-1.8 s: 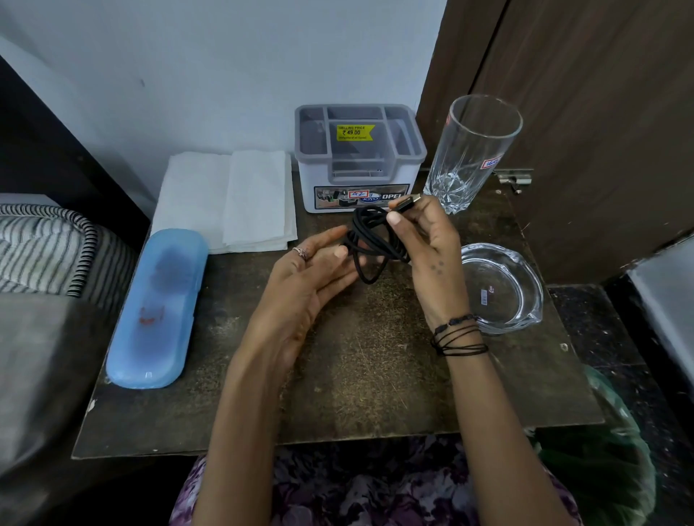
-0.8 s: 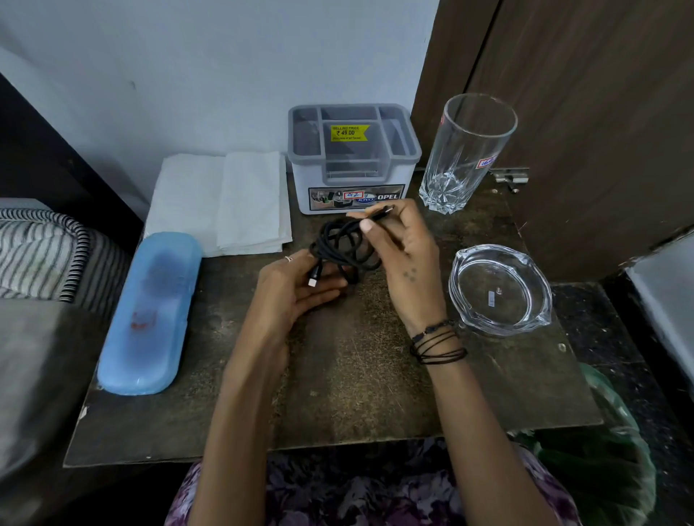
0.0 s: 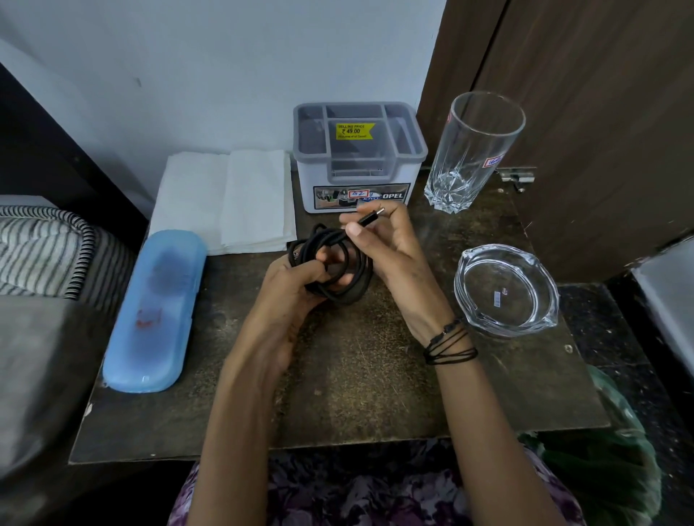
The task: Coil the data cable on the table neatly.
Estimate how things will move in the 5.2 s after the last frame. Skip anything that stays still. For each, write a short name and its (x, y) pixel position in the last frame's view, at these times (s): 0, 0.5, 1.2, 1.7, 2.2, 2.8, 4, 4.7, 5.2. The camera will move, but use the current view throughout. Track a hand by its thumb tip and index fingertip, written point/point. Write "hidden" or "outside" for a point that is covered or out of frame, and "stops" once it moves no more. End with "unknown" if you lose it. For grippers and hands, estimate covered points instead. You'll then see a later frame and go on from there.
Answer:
black data cable: (336, 260) (337, 255) (329, 261) (347, 258) (363, 265) (347, 270) (329, 295) (288, 288) (266, 301)
left hand: (329, 276)/(344, 266) (334, 255)/(336, 251) (295, 258)/(310, 249) (347, 260)/(352, 236) (343, 256)/(357, 223) (330, 251)/(344, 239) (328, 271)/(333, 283) (264, 286)/(256, 259) (242, 275)/(234, 256)
right hand: (349, 227)/(355, 213) (353, 222)/(340, 219) (332, 220)/(332, 234) (362, 211)/(357, 234) (362, 226)/(360, 233) (346, 276)/(338, 269) (336, 285)/(333, 252) (293, 263)/(297, 254) (255, 257)/(262, 257)

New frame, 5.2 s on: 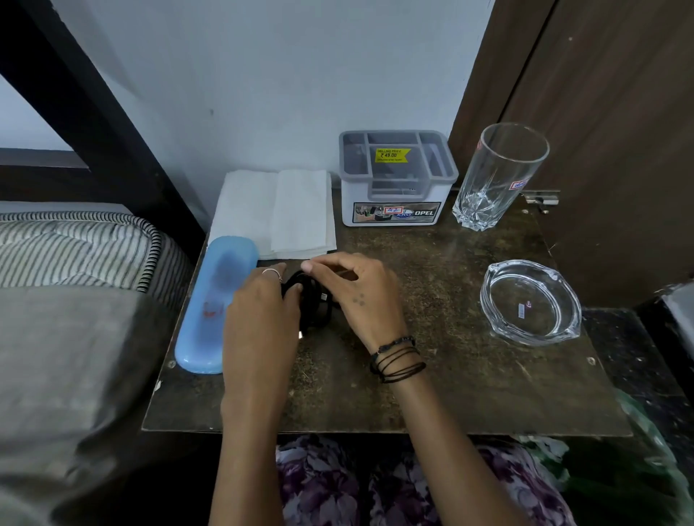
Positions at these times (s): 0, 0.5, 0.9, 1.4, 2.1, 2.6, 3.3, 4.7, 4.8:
black data cable: (310, 300) (315, 310) (310, 310) (317, 289) (325, 266) (344, 262) (314, 260) (317, 268) (322, 265)
left hand: (291, 277)/(284, 260) (273, 268)/(277, 263) (297, 284)/(282, 272) (307, 275)/(314, 274) (308, 264)/(315, 256) (317, 249)/(337, 244) (284, 241)/(308, 244) (296, 254)/(289, 225) (298, 259)/(298, 228)
right hand: (305, 261)/(308, 262) (331, 269)/(322, 263) (350, 288)/(337, 269) (357, 284)/(364, 303) (434, 256)/(413, 273) (371, 257)/(367, 257) (376, 256)/(369, 257) (407, 243)/(398, 226) (412, 252)/(397, 228)

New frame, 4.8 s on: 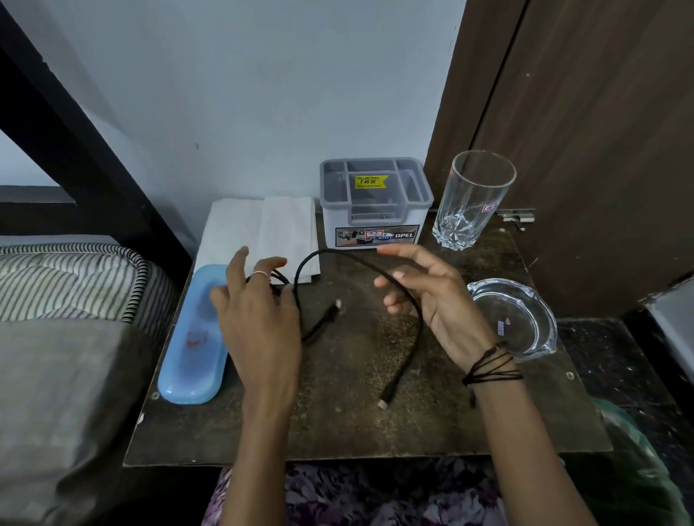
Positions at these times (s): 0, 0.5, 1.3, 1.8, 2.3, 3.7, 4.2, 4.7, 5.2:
black data cable: (304, 291) (325, 270) (332, 273) (358, 296) (367, 338) (366, 305) (305, 278) (351, 307) (322, 263)
left hand: (281, 286)/(280, 255) (428, 284)/(419, 242) (343, 251)/(357, 219) (360, 281)/(378, 249) (376, 269)/(390, 288) (347, 261)/(392, 259) (306, 255)/(308, 226) (361, 270)/(382, 308) (328, 250)/(341, 221)
right hand: (391, 275)/(375, 253) (409, 250)/(407, 222) (369, 277)/(354, 275) (374, 291)/(376, 296) (382, 250)/(377, 266) (365, 291)/(361, 262) (343, 323)/(323, 301) (385, 256)/(384, 282) (320, 312)/(330, 335)

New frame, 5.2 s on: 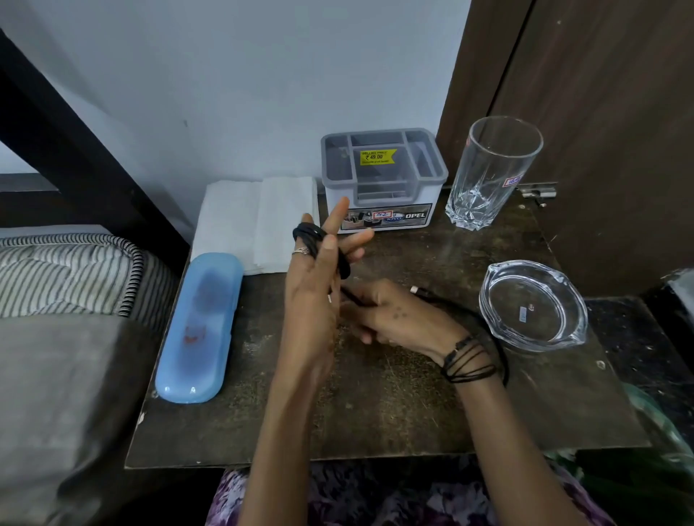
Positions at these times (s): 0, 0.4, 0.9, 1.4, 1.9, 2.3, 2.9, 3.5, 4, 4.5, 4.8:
black data cable: (325, 249) (344, 286) (310, 260) (337, 283) (357, 293) (356, 292) (329, 281) (342, 274) (349, 275) (352, 292) (349, 295)
left hand: (332, 235)/(345, 202) (347, 255)/(368, 270) (305, 232)/(333, 208) (350, 264)/(370, 270) (384, 295)/(391, 313) (353, 279)/(361, 273) (306, 260)/(316, 257) (323, 263)/(328, 263) (334, 266)/(327, 264) (348, 274)/(350, 276) (344, 276)/(348, 278)
right hand: (326, 303)/(337, 328) (420, 230)/(405, 238) (343, 284)/(328, 309) (401, 266)/(377, 269) (380, 238)/(370, 245) (369, 244)/(364, 230) (347, 267)/(328, 273) (340, 268)/(337, 277) (351, 271)/(347, 262) (351, 296)/(349, 261) (344, 298)/(336, 260)

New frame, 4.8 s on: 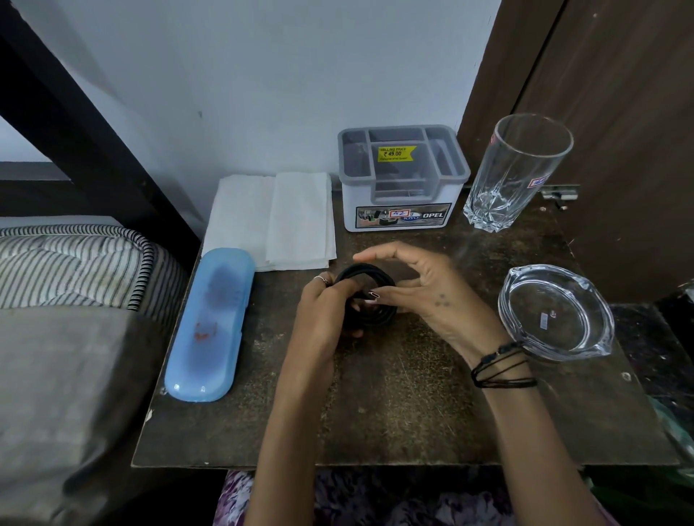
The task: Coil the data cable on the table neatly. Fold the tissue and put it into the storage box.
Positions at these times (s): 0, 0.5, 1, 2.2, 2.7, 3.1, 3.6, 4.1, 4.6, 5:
black data cable: (365, 296) (363, 301) (366, 291) (281, 312) stops
narrow folded white tissues: (299, 217) (299, 217) (299, 217) (299, 217) (297, 207) (303, 185) (432, 288) (427, 281) (426, 283) (414, 281)
wide creased white tissues: (252, 221) (252, 221) (252, 221) (252, 221) (259, 207) (267, 180) (417, 305) (415, 299) (387, 299) (396, 302)
left hand: (360, 276)/(364, 278) (351, 281)/(357, 273) (366, 277)/(362, 272) (261, 230)/(239, 214) (278, 233)/(215, 196) (284, 208)/(234, 147) (391, 285)/(411, 270) (394, 267)/(391, 267) (377, 267)/(375, 266) (376, 262)/(385, 269)
right hand: (362, 299)/(353, 260) (361, 307)/(350, 289) (388, 248)/(383, 248) (309, 228)/(332, 228) (296, 241)/(325, 207) (295, 223)/(312, 169) (440, 281)/(431, 265) (422, 275)/(409, 276) (431, 287)/(437, 248) (426, 282)/(441, 258)

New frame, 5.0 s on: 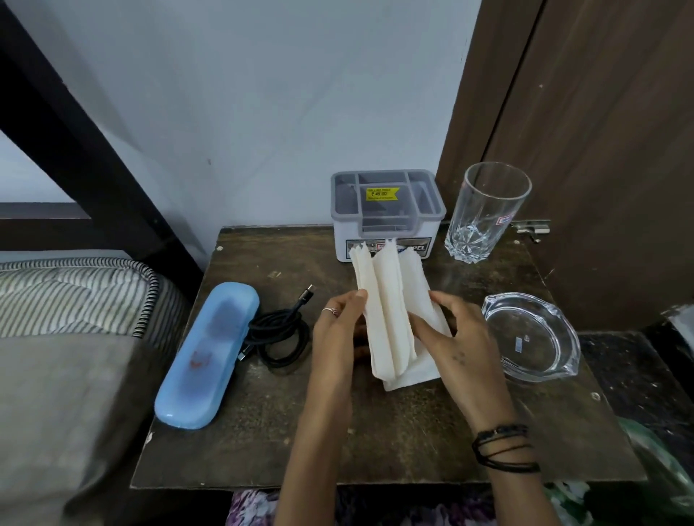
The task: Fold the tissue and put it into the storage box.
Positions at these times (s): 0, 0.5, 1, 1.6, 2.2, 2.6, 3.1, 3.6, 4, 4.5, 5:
narrow folded white tissues: (395, 307) (403, 325) (415, 317) (426, 266) (413, 249) (412, 117) (397, 141) (385, 156) (390, 165) (385, 174) (387, 175)
wide creased white tissues: (378, 325) (360, 332) (372, 333) (376, 338) stops
left hand: (362, 291)/(371, 297) (329, 317)/(335, 264) (351, 307)/(351, 280) (399, 291)/(402, 280) (380, 294)/(388, 268) (370, 177)/(363, 126) (359, 196)/(356, 140) (354, 195)/(356, 169) (382, 193)/(366, 179) (342, 197)/(333, 184) (327, 295)/(298, 280)
right hand: (408, 309)/(422, 286) (416, 316)/(421, 311) (433, 311)/(445, 283) (419, 297)/(425, 270) (424, 286)/(413, 269) (415, 163)/(420, 162) (409, 180)/(410, 178) (400, 191)/(402, 169) (392, 193)/(407, 164) (408, 188)/(408, 170) (389, 320)/(420, 280)

